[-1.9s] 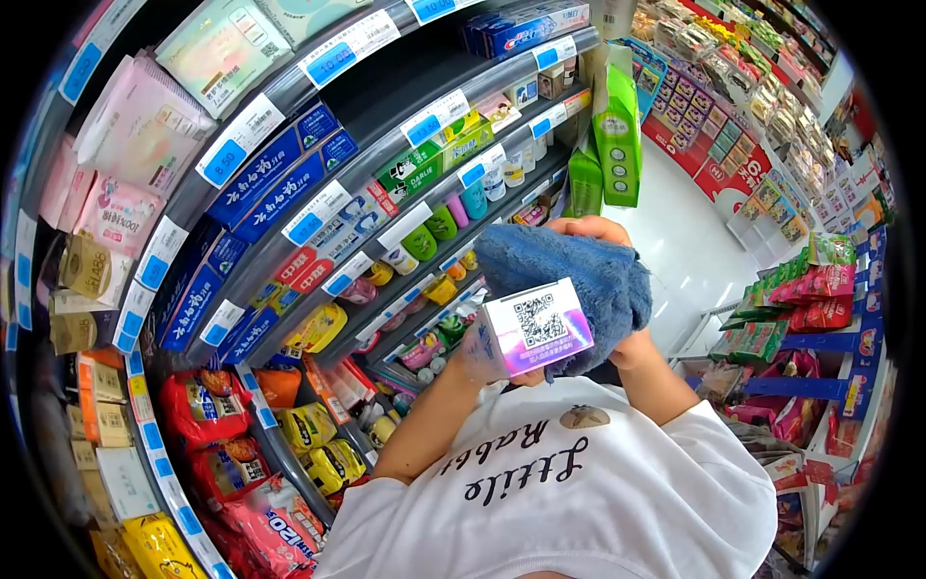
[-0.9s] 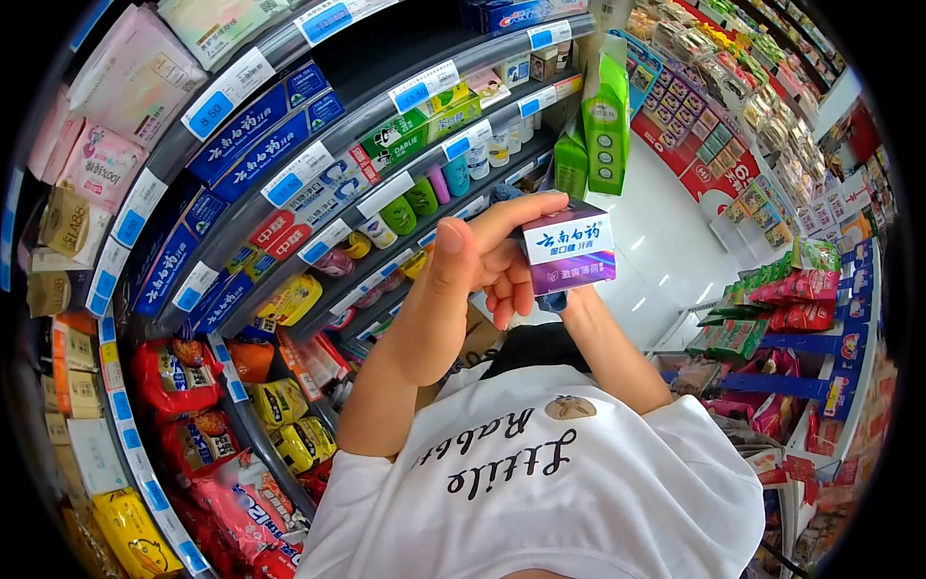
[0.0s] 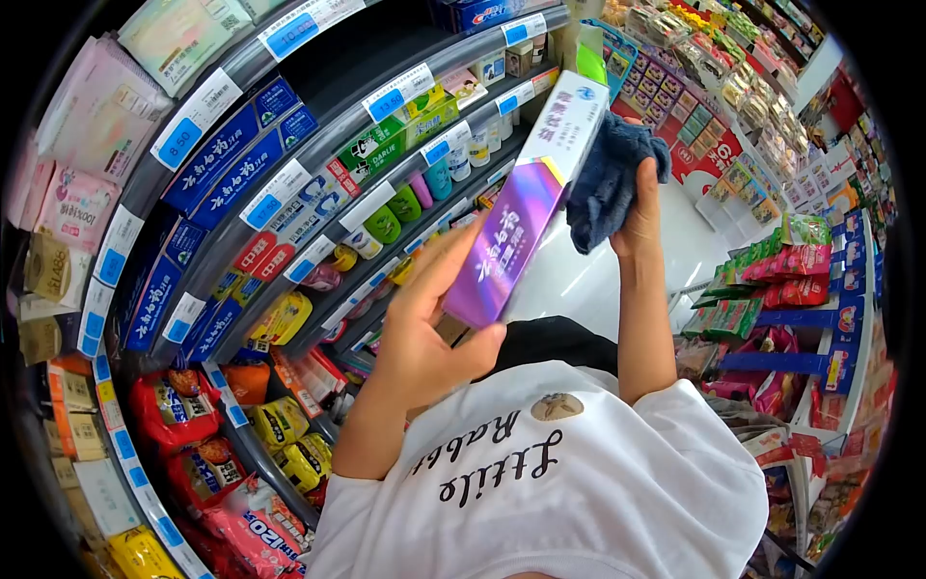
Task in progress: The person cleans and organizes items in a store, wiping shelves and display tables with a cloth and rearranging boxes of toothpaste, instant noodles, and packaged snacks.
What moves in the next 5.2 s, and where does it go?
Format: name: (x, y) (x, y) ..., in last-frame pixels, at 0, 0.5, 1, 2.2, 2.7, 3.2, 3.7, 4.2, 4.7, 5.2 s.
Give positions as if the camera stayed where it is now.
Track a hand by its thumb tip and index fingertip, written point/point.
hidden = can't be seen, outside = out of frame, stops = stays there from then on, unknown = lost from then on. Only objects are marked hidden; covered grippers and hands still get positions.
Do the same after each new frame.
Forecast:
purple and white toothpaste box: (530, 200) (525, 168) (528, 182) (506, 207) (511, 203) (512, 202) (499, 200) (482, 202) (461, 211) (479, 205)
blue cleaning cloth: (613, 177) (628, 184) (659, 189) (648, 187) (635, 175) (643, 167) (643, 165) (638, 161) (623, 155) (637, 160)
left hand: (495, 325)/(479, 218) (425, 275)/(437, 179) (402, 278)/(420, 204) (406, 264)/(338, 178) (410, 265)/(347, 176) (426, 244)/(349, 166) (430, 239)/(337, 170) (405, 226)/(330, 201) (374, 219)/(350, 236) (386, 230)/(362, 211)
right hand: (649, 158)/(619, 121) (664, 150)/(643, 111) (674, 193)/(666, 116) (650, 202)/(663, 132) (638, 189)/(647, 129) (642, 192)/(651, 129) (638, 196)/(649, 130) (624, 206)/(642, 142) (623, 212)/(637, 141) (637, 215)/(641, 146)

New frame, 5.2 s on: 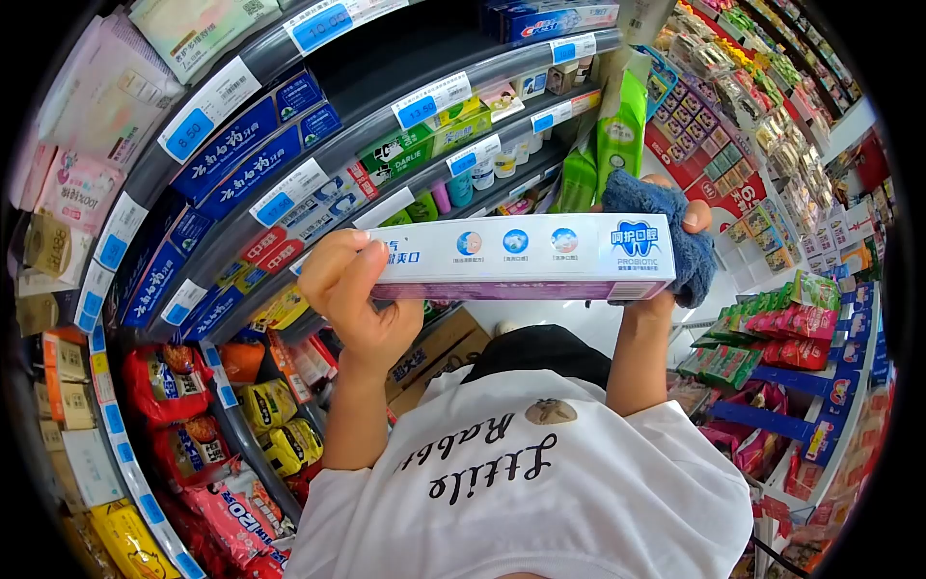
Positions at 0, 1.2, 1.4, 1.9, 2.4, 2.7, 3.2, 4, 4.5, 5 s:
purple and white toothpaste box: (503, 258) (517, 289) (457, 212) (511, 192) (513, 202) (508, 209) (538, 220) (532, 221) stops
blue cleaning cloth: (674, 232) (593, 227) (582, 191) (563, 176) (547, 166) (556, 181) (591, 273) stops
left hand: (401, 259)/(378, 249) (529, 288)/(494, 235) (537, 311)/(499, 233) (527, 269)/(508, 213) (566, 309)/(515, 234) (564, 320)/(491, 239) (385, 261)/(373, 191) (371, 244)/(359, 190) (364, 243)/(367, 189) (356, 235)/(359, 189)
right hand: (662, 292)/(680, 214) (557, 279)/(602, 204) (558, 223)/(590, 152) (563, 194)/(532, 158) (549, 181)/(503, 200) (577, 206)/(518, 211) (661, 216)/(616, 169) (698, 230)/(650, 162) (694, 226)/(648, 165) (688, 224)/(637, 165)

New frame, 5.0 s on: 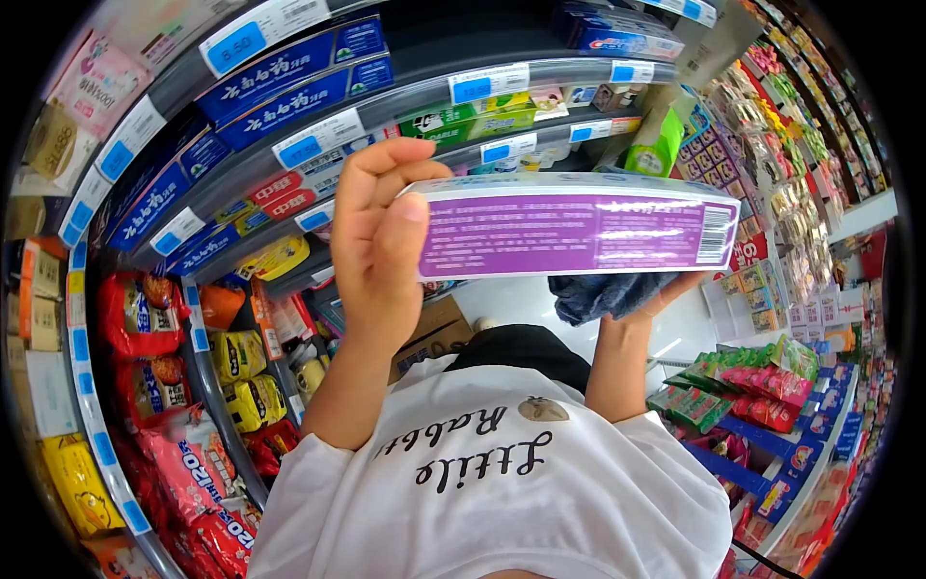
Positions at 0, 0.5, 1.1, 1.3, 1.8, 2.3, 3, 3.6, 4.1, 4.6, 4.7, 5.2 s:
blue cleaning cloth: (608, 295) (605, 301) (603, 303) (602, 305) (601, 307) (601, 309) (601, 312) (605, 313) (601, 311) (601, 308) (601, 309) (579, 282)
left hand: (413, 195)/(419, 148) (395, 191)/(414, 145) (390, 193)/(412, 151) (386, 192)/(409, 150) (387, 193)/(407, 152) (383, 195)/(407, 152) (379, 198)/(403, 158) (374, 201)/(402, 158) (379, 201)/(402, 157) (384, 197)/(406, 155) (385, 197)/(407, 155) (536, 257)/(390, 130)
right hand: (708, 266)/(674, 200) (716, 287)/(687, 214) (711, 295)/(674, 216) (711, 297)/(673, 216) (709, 301)/(669, 219) (708, 304)/(667, 221) (704, 310)/(662, 225) (701, 315)/(659, 225) (700, 302)/(656, 219) (704, 295)/(659, 214) (704, 292)/(659, 212) (665, 225)/(600, 179)

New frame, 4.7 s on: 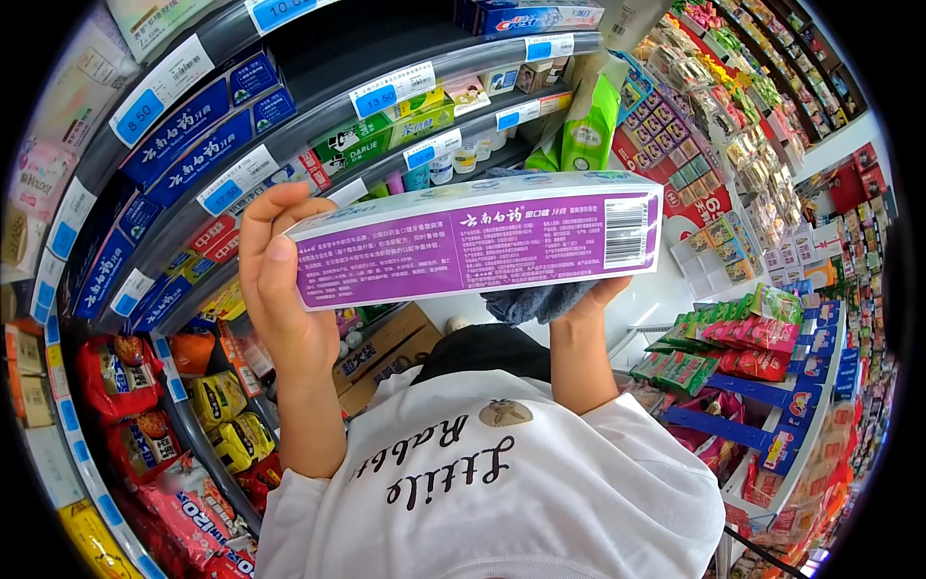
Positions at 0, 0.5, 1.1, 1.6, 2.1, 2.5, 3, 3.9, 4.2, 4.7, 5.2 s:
purple and white toothpaste box: (473, 240) (451, 220) (489, 288) (486, 266) (514, 229) (481, 247) (458, 280) (456, 276) (471, 253) (490, 249) (400, 35)
blue cleaning cloth: (535, 303) (516, 276) (460, 294) (481, 185) (608, 180) (611, 191) (591, 197) (560, 182) (597, 183) (591, 165) (575, 161)
left hand: (275, 240)/(298, 190) (398, 281)/(227, 194) (543, 326)/(487, 241) (491, 354)/(423, 253) (372, 280)/(342, 202) (331, 281)/(302, 219) (314, 305)/(273, 206) (376, 324)/(318, 247) (377, 293)/(324, 221) (430, 293)/(416, 244) (336, 100)/(301, 62)
right hand: (649, 266)/(585, 189) (597, 201)/(523, 165) (479, 206)/(417, 201) (545, 185)/(489, 157) (655, 221)/(615, 178) (663, 252)/(630, 164) (652, 284)/(623, 162) (634, 223)/(594, 151) (659, 242)/(636, 153) (638, 187)/(617, 141) (615, 141)/(595, 125)

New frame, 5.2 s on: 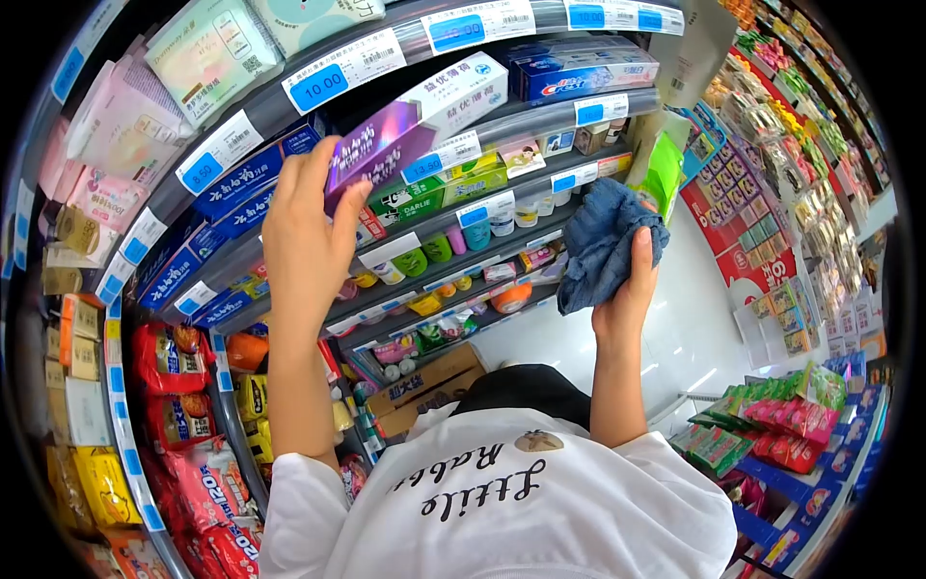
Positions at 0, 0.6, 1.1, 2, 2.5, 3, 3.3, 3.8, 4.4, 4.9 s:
purple and white toothpaste box: (417, 127) (427, 107) (435, 106) (433, 114) stops
blue cleaning cloth: (608, 243) (596, 215) (631, 159) (539, 62) (571, 85) (560, 164) (528, 171) (593, 249) (579, 250) (590, 250)
small pink box: (522, 156) (522, 156) (522, 156) (522, 156) (522, 156) (522, 156) (522, 156) (534, 156) (540, 156) (562, 208)
left hand: (366, 184)/(337, 144) (383, 131)/(373, 94) (499, 115)/(485, 65) (544, 88)/(499, 43) (538, 90)/(505, 44) (522, 239)/(528, 220) (510, 229)/(516, 211) (536, 167)/(522, 149) (529, 167)/(539, 138) (548, 219)/(536, 190)
right hand: (647, 227)/(636, 203) (624, 199)/(612, 175) (647, 148)/(650, 129) (547, 57)/(572, 62) (572, 90)/(569, 61) (551, 181)/(559, 147) (526, 187)/(530, 162) (593, 244)/(587, 228) (581, 248)/(574, 227) (611, 232)/(604, 200)

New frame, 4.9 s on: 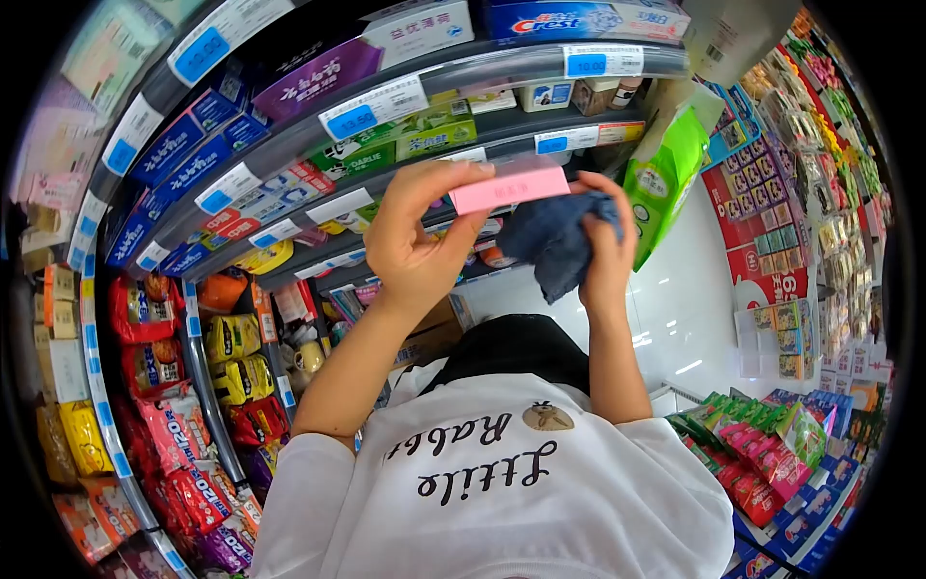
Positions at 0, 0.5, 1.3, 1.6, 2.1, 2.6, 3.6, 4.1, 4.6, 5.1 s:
blue cleaning cloth: (558, 239) (541, 259) (501, 307) (489, 308) (475, 309) (494, 298) (503, 292) (507, 282) (578, 251) (577, 264)
small pink box: (509, 188) (455, 273) (372, 283) (368, 315) (359, 302) (419, 301) (438, 287) (438, 275) (482, 167) (515, 112)
left hand: (490, 200)/(464, 163) (435, 279)/(405, 245) (356, 222)/(420, 195) (323, 235)/(440, 231) (304, 256)/(373, 240) (400, 253)/(405, 224) (410, 256)/(411, 225) (408, 245)/(414, 219) (472, 167)/(464, 128) (502, 121)/(501, 105)
right hand: (590, 222)/(589, 178) (507, 264)/(543, 229) (503, 319)/(507, 244) (475, 306)/(475, 237) (451, 305)/(456, 247) (458, 308)/(447, 251) (458, 301)/(464, 237) (464, 289)/(467, 229) (548, 227)/(554, 195) (547, 243)/(554, 214)

